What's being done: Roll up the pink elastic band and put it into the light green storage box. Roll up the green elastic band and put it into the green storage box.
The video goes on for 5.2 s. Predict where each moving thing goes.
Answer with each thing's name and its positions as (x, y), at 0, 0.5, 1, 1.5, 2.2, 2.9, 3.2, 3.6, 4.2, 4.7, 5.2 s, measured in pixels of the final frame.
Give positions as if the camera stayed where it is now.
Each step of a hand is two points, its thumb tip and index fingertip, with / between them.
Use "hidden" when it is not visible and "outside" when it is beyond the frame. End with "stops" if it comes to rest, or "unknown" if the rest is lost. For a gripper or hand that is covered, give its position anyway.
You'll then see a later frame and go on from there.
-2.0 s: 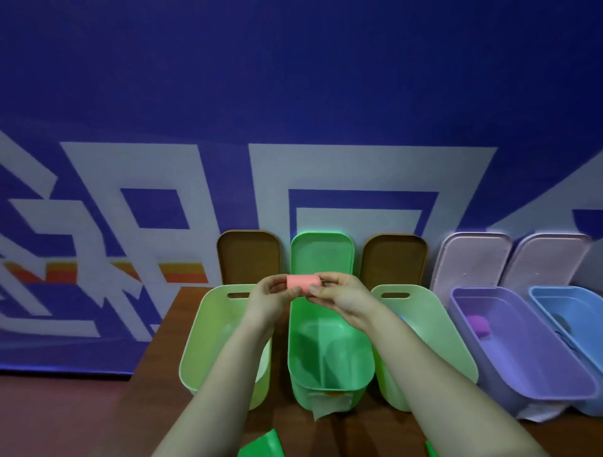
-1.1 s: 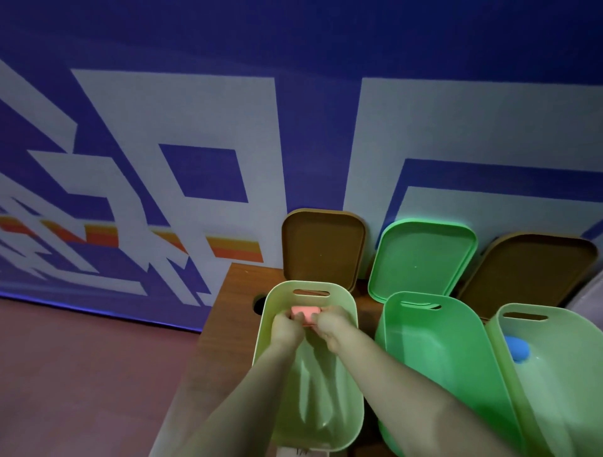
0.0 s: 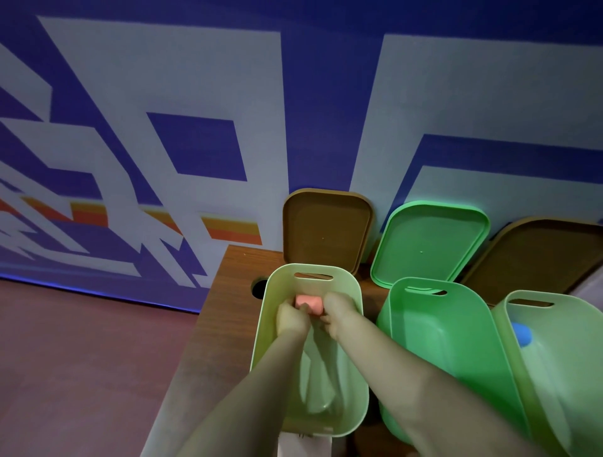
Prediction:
left hand: (304, 307)/(301, 303) (299, 303)/(287, 298) (347, 388)/(340, 364) outside outside outside outside outside outside outside outside
right hand: (324, 303)/(312, 297) (335, 285)/(323, 288) (373, 370)/(368, 368) outside outside outside outside outside outside outside outside

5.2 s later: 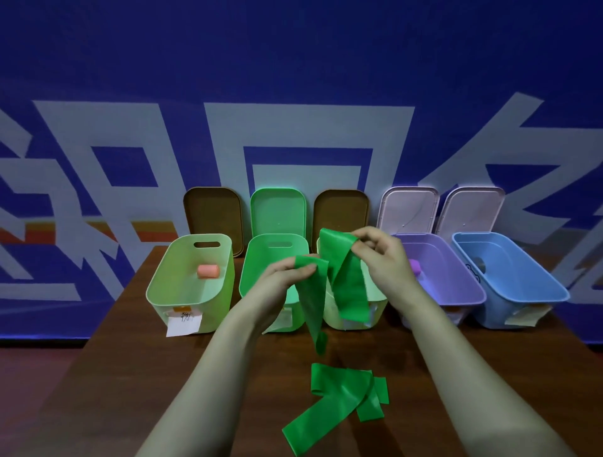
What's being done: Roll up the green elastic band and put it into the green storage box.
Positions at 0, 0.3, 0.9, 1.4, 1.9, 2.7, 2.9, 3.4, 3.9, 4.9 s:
green elastic band: (314, 297) (309, 305) (279, 280) (292, 273) (278, 255) (273, 252) (288, 258) (300, 249) (304, 241) (285, 318)
green elastic band: (346, 273) (344, 245) (303, 264) (296, 267) (296, 276) (300, 268) (294, 269) hidden hidden hidden
left hand: (320, 271)/(328, 264) (318, 265)/(325, 265) (294, 226)/(302, 231) (284, 222)/(299, 226) (270, 221)/(272, 224) (273, 191)/(289, 190) (281, 191)/(300, 188) (270, 183)/(303, 185) (278, 178)/(319, 180) (284, 257)/(301, 274)
right hand: (350, 242)/(342, 240) (358, 218)/(353, 212) (322, 251)/(318, 216) (310, 232)/(300, 220) (312, 225)/(305, 223) (311, 214)/(303, 207) (300, 209)/(298, 196) (301, 185)/(303, 176) (310, 175)/(312, 153) (348, 360)/(342, 357)

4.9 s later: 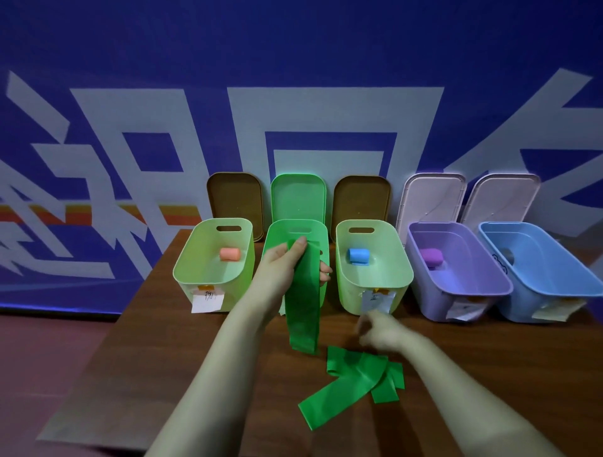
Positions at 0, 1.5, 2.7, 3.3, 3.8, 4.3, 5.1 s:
green elastic band: (303, 297) (270, 269) (297, 248) (307, 262) (278, 281) (286, 294) (299, 274)
green elastic band: (344, 392) (310, 297) (295, 258) hidden hidden hidden hidden
green elastic band: (343, 362) (343, 362) (343, 362) (343, 362) (343, 362) (352, 367) (390, 315)
left hand: (303, 239)/(319, 255) (259, 194)/(282, 209) (288, 171)/(324, 183) (298, 187)/(320, 193) (273, 214)/(294, 231) (280, 220)/(301, 236) (293, 196)/(311, 211)
right hand: (364, 344)/(359, 340) (319, 246)/(318, 241) (298, 188)/(301, 181) (301, 191)/(294, 176) (357, 333)/(366, 331) (383, 346)/(387, 342) (357, 267)/(354, 267)

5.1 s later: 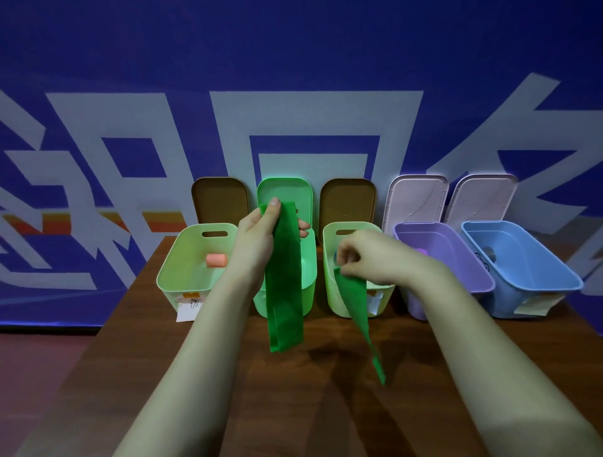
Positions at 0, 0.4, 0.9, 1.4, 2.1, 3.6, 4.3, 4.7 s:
green elastic band: (284, 278) (290, 245) (308, 253) (305, 239) (308, 248) (298, 216) (300, 213) (298, 234)
green elastic band: (358, 311) (326, 245) (307, 248) hidden hidden hidden hidden hidden
left hand: (276, 199)/(295, 214) (282, 165)/(315, 185) (293, 161)/(316, 164) (293, 151)/(333, 161) (250, 149)/(305, 169) (286, 165)/(279, 131) (290, 161)/(286, 138) (292, 165)/(294, 145)
right hand: (342, 268)/(340, 268) (333, 208)/(324, 209) (303, 179)/(300, 174) (297, 165)/(304, 163) (287, 172)/(275, 160) (308, 157)/(303, 128) (306, 157)/(307, 144) (308, 165)/(301, 150)

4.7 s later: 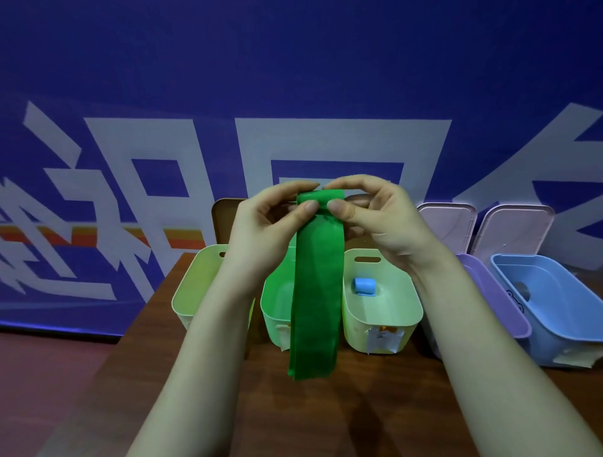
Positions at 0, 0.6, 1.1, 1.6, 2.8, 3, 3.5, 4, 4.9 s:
green elastic band: (318, 278) (323, 243) (321, 254) (312, 265) (310, 242) (310, 238) (301, 227) (302, 208) (306, 203)
left hand: (314, 205)/(317, 185) (315, 206)/(319, 181) (315, 190)/(313, 183) (304, 179)/(314, 201) (304, 171)/(313, 192) (307, 183)/(310, 190) (298, 189)/(299, 166) (301, 185)/(293, 173) (296, 223)/(296, 169)
right hand: (330, 206)/(324, 189) (334, 195)/(322, 178) (329, 200)/(323, 175) (319, 217)/(318, 189) (325, 215)/(327, 181) (318, 218)/(324, 181) (310, 186)/(296, 180) (312, 207)/(311, 175) (319, 187)/(314, 175)

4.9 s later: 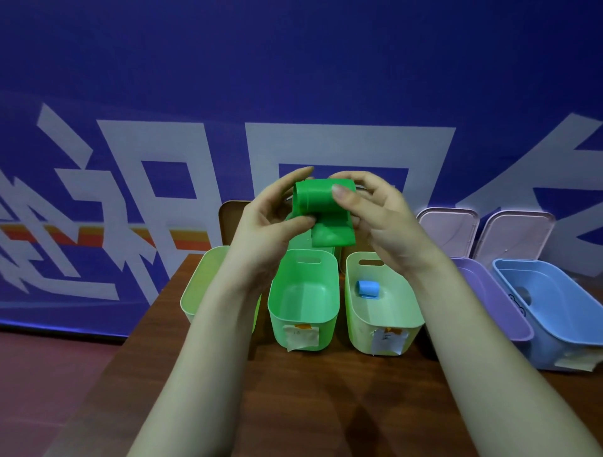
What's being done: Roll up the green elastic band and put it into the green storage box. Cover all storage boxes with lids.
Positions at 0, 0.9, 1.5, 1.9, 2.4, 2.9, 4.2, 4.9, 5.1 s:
green elastic band: (322, 205) (314, 210) (298, 212) (301, 261) (308, 284) (310, 288) (308, 276) (300, 277) (300, 277)
left hand: (312, 225)/(313, 173) (309, 230)/(305, 193) (293, 214)/(294, 201) (296, 257)/(297, 254) (303, 276)/(296, 279) (305, 279)/(297, 282) (299, 262)/(299, 265) (220, 214)/(220, 213) (218, 199)/(216, 208)
right hand: (335, 190)/(329, 179) (326, 204)/(318, 198) (302, 222)/(303, 205) (303, 261)/(300, 260) (309, 279)/(319, 283) (313, 284)/(319, 290) (317, 253)/(320, 259) (264, 206)/(268, 205) (263, 205)/(273, 207)

